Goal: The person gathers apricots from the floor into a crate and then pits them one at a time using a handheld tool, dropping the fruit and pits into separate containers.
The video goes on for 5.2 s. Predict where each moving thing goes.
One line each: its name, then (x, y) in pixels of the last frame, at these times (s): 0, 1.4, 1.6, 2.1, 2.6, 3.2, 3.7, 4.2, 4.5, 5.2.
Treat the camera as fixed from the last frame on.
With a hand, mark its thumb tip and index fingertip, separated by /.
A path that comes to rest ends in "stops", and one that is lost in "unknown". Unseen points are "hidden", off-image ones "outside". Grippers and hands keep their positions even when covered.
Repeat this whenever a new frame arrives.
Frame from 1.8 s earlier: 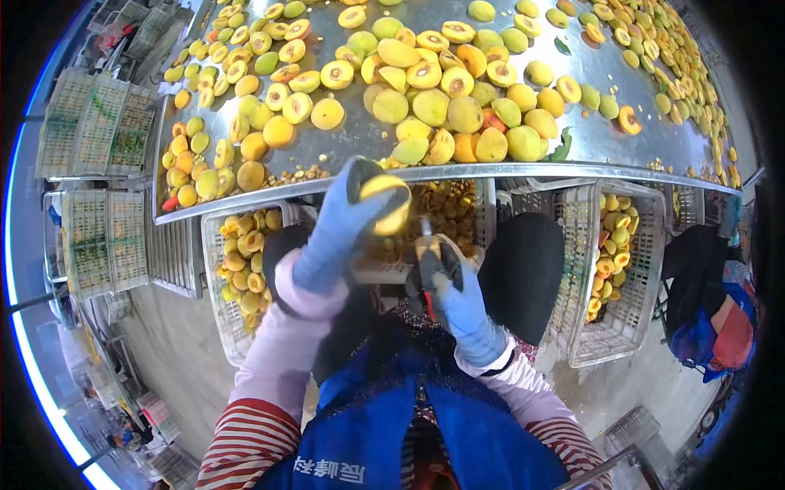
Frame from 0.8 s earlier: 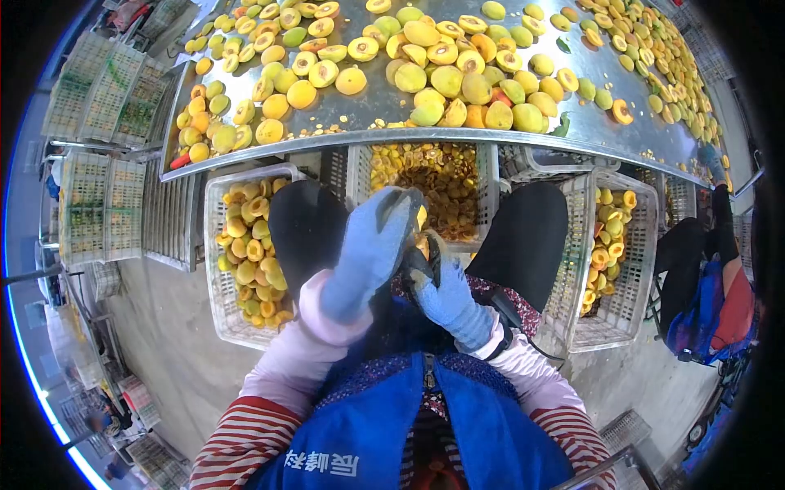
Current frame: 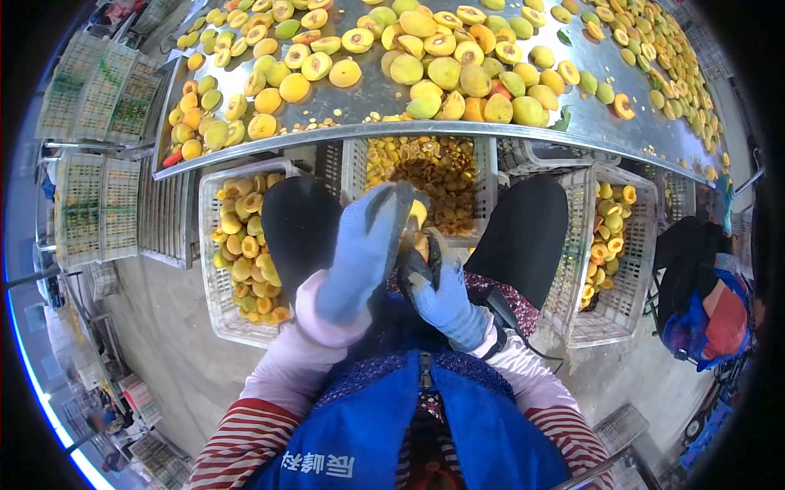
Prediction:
red-handled pitting tool: (422, 246) (410, 279) (415, 269) (420, 252) (436, 208) (412, 222) (408, 254) (407, 256) (427, 241) (425, 189)
yellow apricot half: (416, 213) (413, 228) (416, 227) (238, 197) hidden hidden hidden hidden hidden hidden
yellow apricot half: (345, 73) (345, 73) (345, 73) (345, 73) (388, 95) (398, 187) (397, 198) (406, 210) (330, 208) hidden
orange-yellow apricot half: (294, 87) (294, 87) (294, 87) (294, 87) (294, 87) (294, 87) (294, 87) (294, 87) (294, 87) (365, 121)
left hand: (404, 220)/(405, 197) (412, 216)/(416, 211) (413, 208)/(423, 210) (246, 195)/(234, 184) (387, 88)/(391, 73) (382, 179)/(397, 156) (403, 189)/(410, 180) (398, 199)/(411, 191) (331, 201)/(325, 179) (359, 101)/(370, 94)
right hand: (402, 278)/(422, 233) (423, 244)/(398, 279) (423, 242)/(412, 282) (429, 230)/(408, 255) (439, 195)/(421, 204) (396, 243)/(412, 204) (421, 217)/(392, 252) (415, 227)/(394, 263) (439, 210)/(412, 230) (425, 195)/(414, 191)

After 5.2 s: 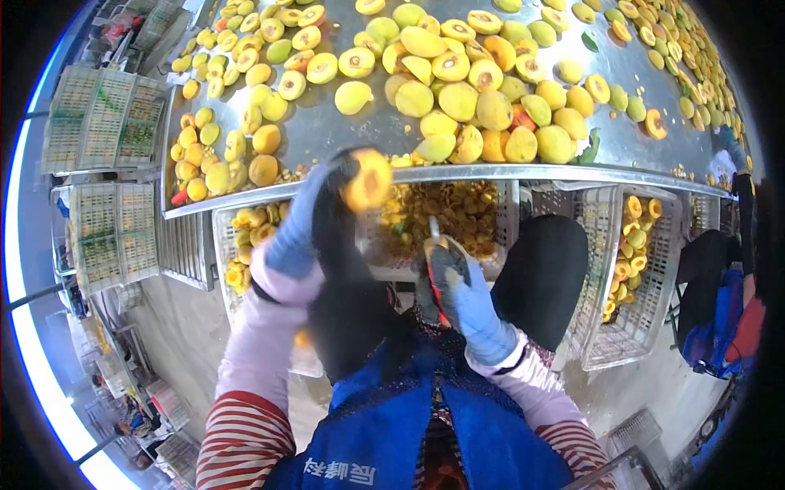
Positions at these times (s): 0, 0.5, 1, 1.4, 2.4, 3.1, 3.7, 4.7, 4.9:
red-handled pitting tool: (437, 260) (421, 285) (420, 306) (423, 333) (444, 291) (449, 315) (434, 334) (421, 324) (424, 322)
orange-yellow apricot half: (367, 180) (396, 251) (403, 253) (424, 268) hidden hidden hidden hidden hidden
yellow-green apricot half: (353, 98) (353, 98) (353, 98) (353, 98) hidden hidden (402, 298) (403, 312) (403, 307)
left hand: (355, 171)/(369, 154) (382, 274)/(400, 228) (412, 270)/(416, 248) (409, 288)/(427, 269) (483, 59)/(469, 27) (406, 153)/(401, 96) (411, 333)/(390, 262) (387, 309)/(400, 290) (400, 304)/(406, 290)
right hand: (435, 269)/(425, 259) (405, 310)/(416, 273) (412, 305)/(400, 307) (436, 301)/(415, 342) (454, 261)/(428, 287) (455, 286)/(431, 311) (438, 295)/(409, 302) (418, 348)/(431, 319) (419, 344)/(433, 309)

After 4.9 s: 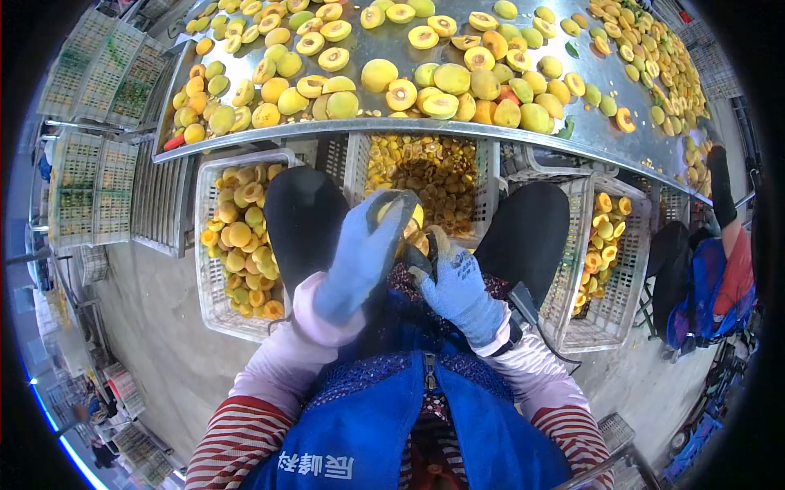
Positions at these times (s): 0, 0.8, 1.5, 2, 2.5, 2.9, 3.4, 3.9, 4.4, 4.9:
red-handled pitting tool: (421, 245) (414, 277) (418, 273) (419, 254) (447, 199) (425, 204) (420, 229) (422, 236) (423, 251) (437, 236)
yellow-green apricot half: (342, 105) (342, 105) (342, 105) (342, 105) (401, 123) (411, 168) (407, 193) (411, 201) (421, 212) (342, 212)
left hand: (406, 208)/(410, 201) (416, 232)/(416, 208) (411, 212)/(420, 208) (272, 155)/(252, 142) (393, 121)/(402, 111) (398, 152)/(416, 138) (405, 193)/(413, 166) (425, 195)/(428, 188) (422, 193)/(430, 198) (306, 192)/(320, 181)
right hand: (414, 271)/(431, 230) (424, 243)/(399, 282) (425, 241)/(407, 284) (429, 229)/(401, 255) (456, 179)/(428, 194) (415, 229)/(429, 186) (402, 259)/(405, 217) (411, 250)/(402, 245) (430, 222)/(415, 250) (444, 218)/(425, 239)

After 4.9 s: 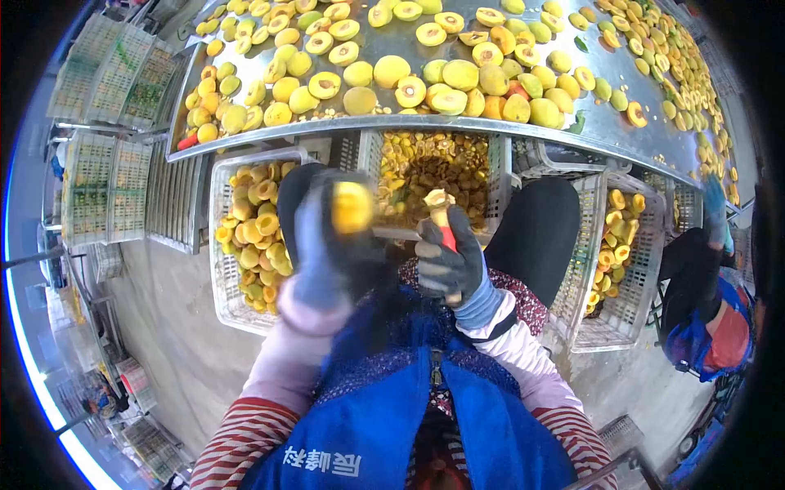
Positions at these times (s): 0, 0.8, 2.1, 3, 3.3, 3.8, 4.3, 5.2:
red-handled pitting tool: (445, 232) (454, 189) (421, 250) (456, 220) (460, 205) (457, 184) (430, 214) (416, 271)
yellow apricot half with reddish center: (411, 92) (421, 165) (415, 211) hidden hidden hidden hidden hidden
dull yellow apricot half: (359, 100) (359, 100) (359, 100) (371, 91) (421, 145) (414, 193) (388, 195) (410, 209)
left hand: (315, 188)/(329, 177) (419, 124)/(421, 132) (411, 187)/(424, 196) (382, 93)/(368, 82) (417, 117)/(431, 110) (412, 171)/(417, 161) (403, 189)/(388, 159) (415, 198)/(420, 189)
right hand: (453, 213)/(433, 234) (437, 208)/(446, 181) (428, 224)/(412, 259) (468, 189)/(441, 218) (468, 170)/(438, 193) (427, 198)/(445, 173) (412, 221)/(417, 204) (418, 249)/(398, 247)

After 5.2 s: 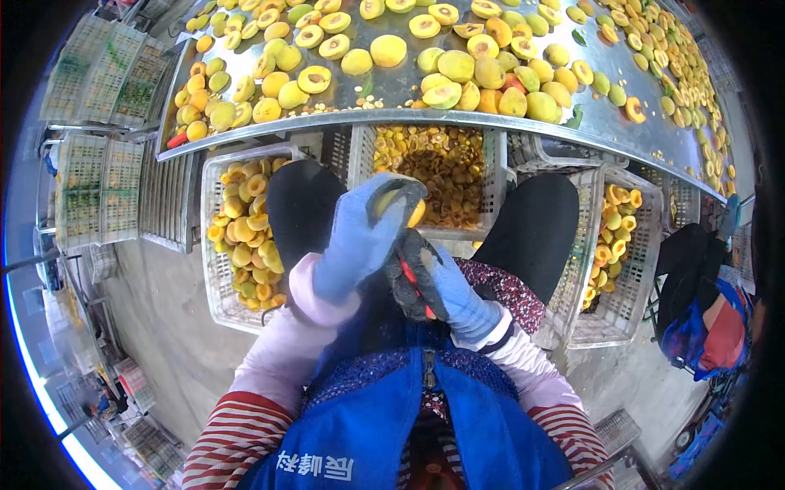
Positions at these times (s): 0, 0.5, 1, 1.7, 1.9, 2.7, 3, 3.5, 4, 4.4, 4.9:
red-handled pitting tool: (408, 272) (434, 238) (424, 222) (423, 197) (419, 214) (413, 258) (416, 233) (423, 253) (429, 253) (439, 216) (432, 183)
dull yellow apricot half: (402, 207) (336, 199) hidden hidden hidden hidden hidden hidden hidden hidden hidden
yellow apricot half: (357, 62) (357, 62) (363, 57) (407, 177) (409, 179) (405, 195) (404, 201) (424, 207) (246, 199) hidden hidden
large yellow apricot half: (389, 50) (389, 50) (389, 50) (389, 50) (389, 50) (389, 50) (389, 50) (389, 50) (389, 50) (398, 47) (395, 159)
left hand: (407, 197)/(412, 187) (320, 173)/(330, 171) (376, 65)/(353, 51) (402, 156)/(404, 141) (402, 172)/(411, 147) (410, 180)/(416, 175) (417, 196)/(423, 193) (424, 195)/(436, 192) (260, 197)/(245, 180) (410, 49)/(393, 37) (385, 129)/(413, 133)
right hand: (411, 249)/(390, 247) (438, 216)/(413, 245) (432, 202)/(412, 219) (414, 225)/(435, 178) (402, 240)/(409, 203) (414, 238)/(403, 244) (408, 255)/(412, 225) (438, 226)/(409, 260) (441, 216)/(414, 246) (447, 191)/(425, 211) (432, 183)/(428, 185)

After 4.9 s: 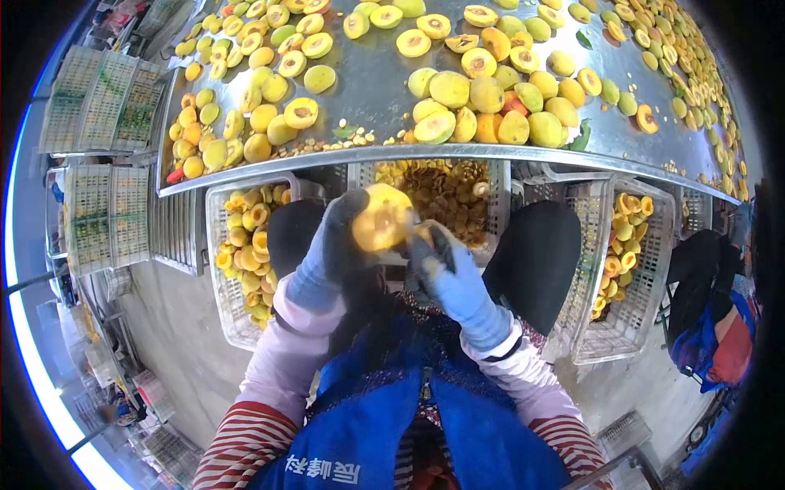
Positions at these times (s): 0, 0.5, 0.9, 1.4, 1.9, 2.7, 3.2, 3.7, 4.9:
red-handled pitting tool: (422, 238) (405, 268) (419, 262) (431, 243) (419, 228) (426, 255) (431, 247) (415, 210) (412, 277)
large yellow apricot half: (381, 217) (377, 250) (394, 240) (179, 163) hidden hidden hidden hidden hidden
orange-yellow apricot half: hidden hidden hidden hidden (229, 138) (298, 205) hidden hidden hidden
orange apricot half: hidden hidden hidden hidden hidden hidden (265, 115) (324, 152) (397, 248)
left hand: (364, 196)/(397, 191) (358, 262)/(382, 212) (393, 261)/(397, 215) (190, 166)/(165, 163) (244, 142)/(224, 133) (279, 191)/(271, 166) (215, 132)/(195, 121) (300, 131)/(324, 124) (410, 248)/(413, 231)
right hand: (420, 241)/(418, 237) (394, 289)/(412, 252) (408, 287)/(414, 255) (426, 248)/(422, 249) (410, 242)/(411, 231) (415, 283)/(428, 243) (426, 270)/(432, 248) (400, 245)/(412, 208) (403, 297)/(403, 268)

